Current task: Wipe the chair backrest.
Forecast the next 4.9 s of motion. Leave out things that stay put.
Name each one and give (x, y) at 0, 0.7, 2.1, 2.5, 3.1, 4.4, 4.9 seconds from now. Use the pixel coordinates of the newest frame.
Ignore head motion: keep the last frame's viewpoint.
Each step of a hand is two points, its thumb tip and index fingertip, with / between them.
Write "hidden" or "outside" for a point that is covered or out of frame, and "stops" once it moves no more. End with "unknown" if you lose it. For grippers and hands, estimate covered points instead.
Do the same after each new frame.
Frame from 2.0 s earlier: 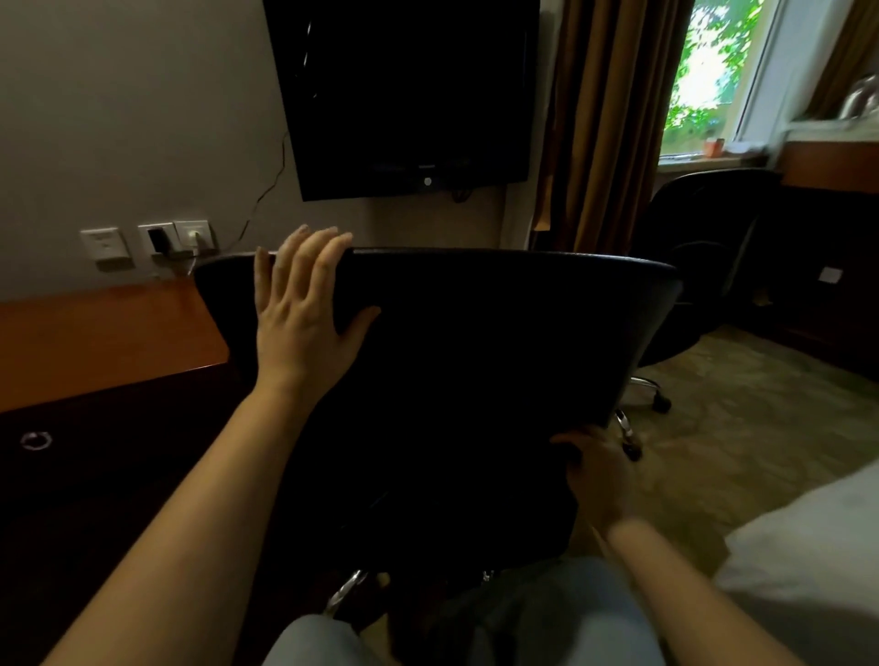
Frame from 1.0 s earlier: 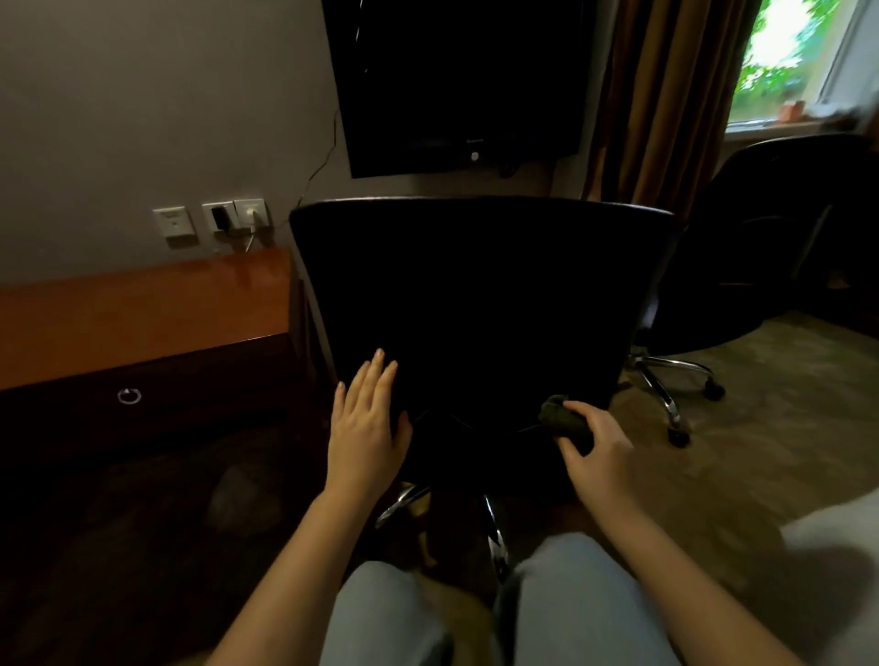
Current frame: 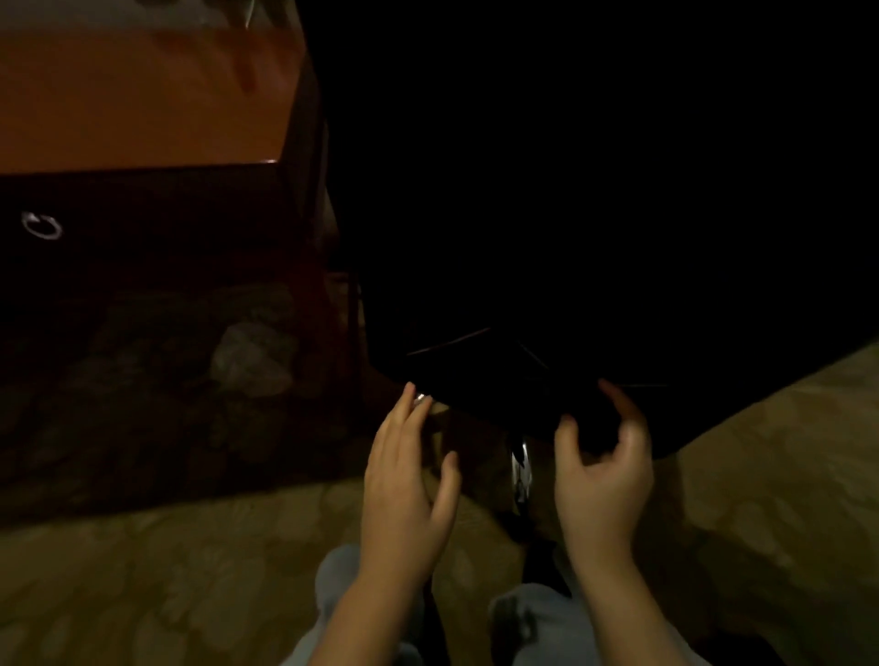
black office chair with pink trim: (563, 233) (515, 286) (542, 275) (550, 266) (558, 274) (578, 284) (566, 287)
dark green cloth: (596, 426) (527, 358) (508, 370) (656, 376) (551, 374) (673, 365) (453, 394)
left hand: (458, 454)/(433, 391) (449, 372)/(422, 334) (419, 346)/(377, 311) (419, 346)/(392, 309) (414, 345)/(410, 321) (429, 350)/(463, 357) (414, 343)/(454, 357)
right hand: (568, 420)/(591, 395) (523, 342)/(517, 328) (499, 366)/(505, 336) (629, 365)/(658, 343) (530, 367)/(544, 344) (629, 347)/(671, 336) (466, 402)/(453, 383)

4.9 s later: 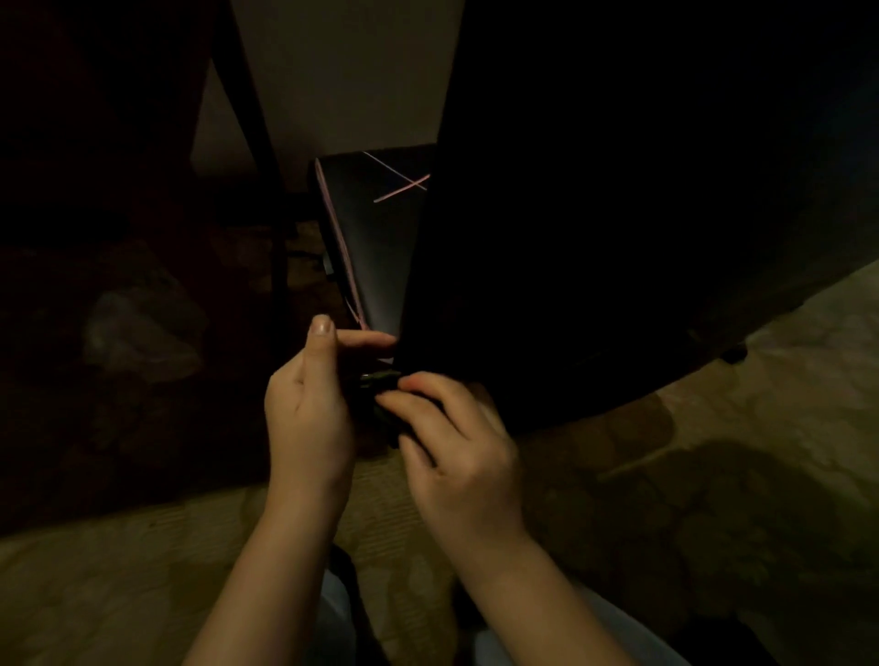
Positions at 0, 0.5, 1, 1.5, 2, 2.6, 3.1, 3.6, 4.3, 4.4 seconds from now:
black office chair with pink trim: (577, 220) (579, 221) (611, 231) (597, 233) (569, 230) (552, 228) (613, 219) (593, 222) (599, 218) (598, 216)
dark green cloth: (390, 401) (684, 343) (473, 398) (517, 402) (627, 374) (432, 385) (787, 392) (608, 386) (784, 404) (720, 397)
left hand: (316, 321)/(391, 343) (320, 324)/(383, 334) (386, 354)/(382, 348) (417, 363)/(420, 364) (374, 358)/(349, 318) (379, 369)/(323, 289) (504, 383)/(435, 292) (504, 405)/(450, 310) (486, 411)/(454, 305) (487, 407)/(455, 301)
right hand: (411, 414)/(389, 384) (651, 295)/(689, 266) (478, 395)/(483, 358) (504, 394)/(520, 364) (598, 360)/(627, 329) (452, 389)/(438, 354) (755, 377)/(787, 360) (603, 376)/(604, 347) (754, 380)/(785, 374) (693, 380)/(723, 362)

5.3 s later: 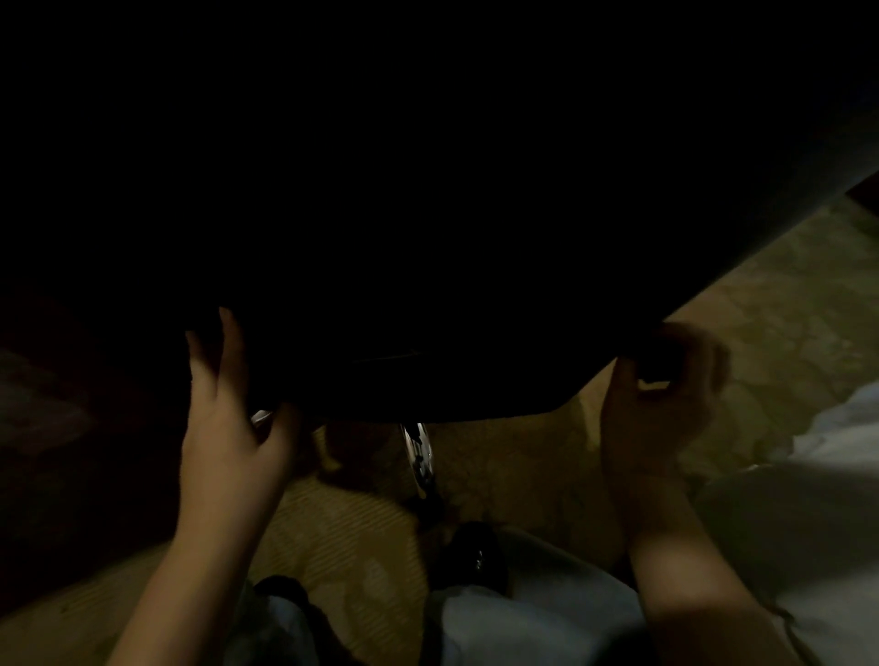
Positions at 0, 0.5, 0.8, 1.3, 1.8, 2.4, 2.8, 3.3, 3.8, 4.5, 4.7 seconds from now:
black office chair with pink trim: (412, 206) (409, 200) (403, 190) (391, 205) (399, 198) (388, 209) (384, 206) (387, 216) (383, 213) (387, 217) (392, 214)
dark green cloth: (654, 356) (668, 346) (678, 335) (574, 377) (612, 336) (545, 374) (570, 354) (527, 377) (538, 361) (592, 330) (528, 351)
left hand: (303, 393)/(228, 302) (313, 399)/(232, 306) (300, 409)/(230, 316) (307, 406)/(223, 312) (302, 412)/(231, 317) (304, 406)/(218, 313) (299, 409)/(221, 315) (299, 408)/(225, 315) (264, 397)/(227, 328) (253, 398)/(210, 340) (249, 396)/(205, 334)
right hand: (638, 348)/(650, 338) (646, 349)/(673, 320) (653, 325)/(679, 318) (551, 375)/(569, 364) (591, 331)/(603, 319) (532, 375)/(531, 351) (546, 336)/(560, 323) (512, 377)/(516, 355) (510, 343)/(517, 329) (560, 295)/(577, 274) (509, 321)/(514, 300)

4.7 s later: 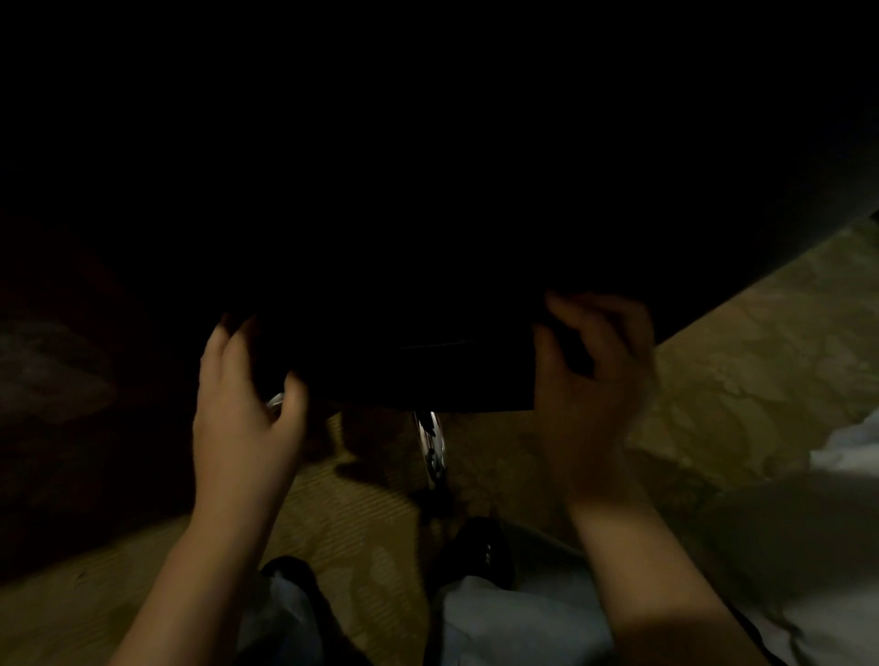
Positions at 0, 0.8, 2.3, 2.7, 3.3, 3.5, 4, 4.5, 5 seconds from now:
black office chair with pink trim: (439, 206) (429, 211) (414, 205) (413, 190) (431, 209) (429, 210) (420, 208) (438, 213) (441, 221)
dark green cloth: (569, 345) (599, 317) (499, 381) (616, 351) (544, 355) (638, 347) (373, 385) (581, 352) (320, 418)
left hand: (293, 373)/(255, 311) (294, 373)/(252, 314) (266, 369)/(212, 314) (224, 358)/(174, 320) (235, 361)/(166, 309) (220, 360)/(162, 314) (189, 361)/(170, 317) (185, 352)/(213, 344) (210, 348)/(246, 359)
right hand: (551, 315)/(559, 294) (574, 280)/(582, 255) (496, 384)/(487, 361) (592, 337)/(606, 320) (517, 351)/(532, 319) (605, 333)/(626, 325) (353, 388)/(359, 363) (554, 336)/(580, 326) (313, 429)/(311, 403)

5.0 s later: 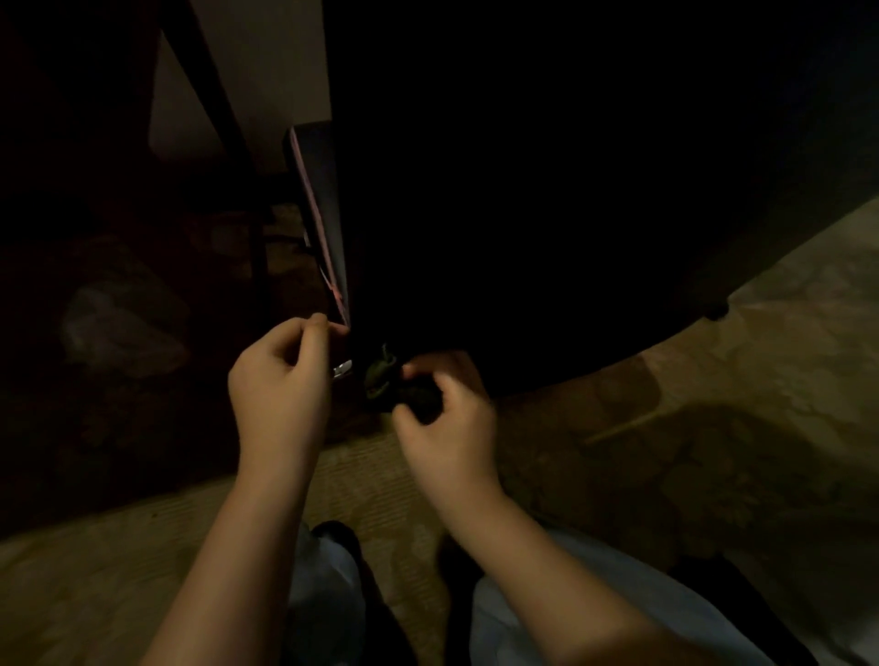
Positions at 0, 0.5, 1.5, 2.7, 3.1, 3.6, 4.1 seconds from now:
black office chair with pink trim: (549, 199) (547, 196) (542, 216) (539, 230) (529, 223) (492, 227) (492, 217)
dark green cloth: (404, 389) (550, 365) (363, 433) (433, 425) (552, 340) (436, 397) (428, 377)
left hand: (315, 311)/(349, 325) (321, 311)/(358, 329) (285, 307)/(358, 340) (373, 324)/(399, 338) (356, 327)/(380, 329) (318, 313)/(320, 299) (344, 327)/(303, 282)
right hand: (397, 398)/(396, 373) (516, 356)/(550, 333) (391, 439)/(372, 429) (448, 439)/(436, 406) (542, 311)/(545, 292) (454, 401)/(442, 389) (455, 371)/(438, 363)

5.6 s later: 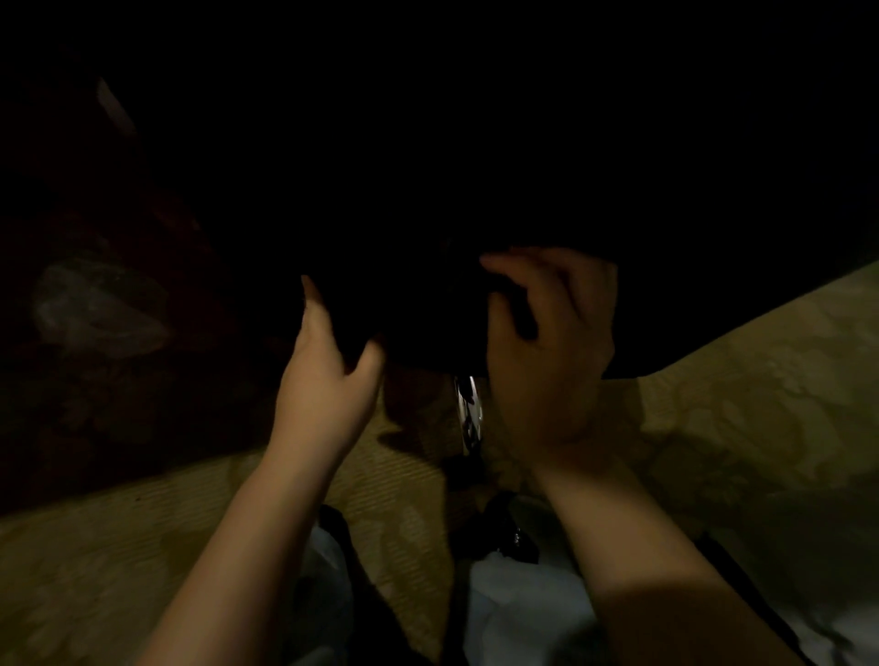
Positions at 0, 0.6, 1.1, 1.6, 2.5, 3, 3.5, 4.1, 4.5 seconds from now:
black office chair with pink trim: (481, 185) (479, 179) (484, 177) (475, 177) (482, 190) (472, 198) (512, 233) (502, 261) (501, 255)
dark green cloth: (508, 299) (417, 368) (484, 362) (505, 336) (502, 392) (608, 353) (604, 364) (542, 385) (605, 361)
left hand: (385, 332)/(315, 255) (385, 331)/(319, 255) (384, 334)/(314, 255) (380, 337)/(318, 256) (379, 335)/(320, 260) (438, 362)/(439, 343) (552, 371)/(539, 345) (521, 364)/(513, 353) (515, 364)/(509, 352)
right hand: (506, 271)/(494, 251) (432, 375)/(424, 353) (489, 372)/(482, 352) (507, 329)/(499, 305) (518, 393)/(509, 384) (595, 356)/(602, 326) (608, 361)/(620, 330) (549, 380)/(560, 373) (595, 361)/(610, 339)

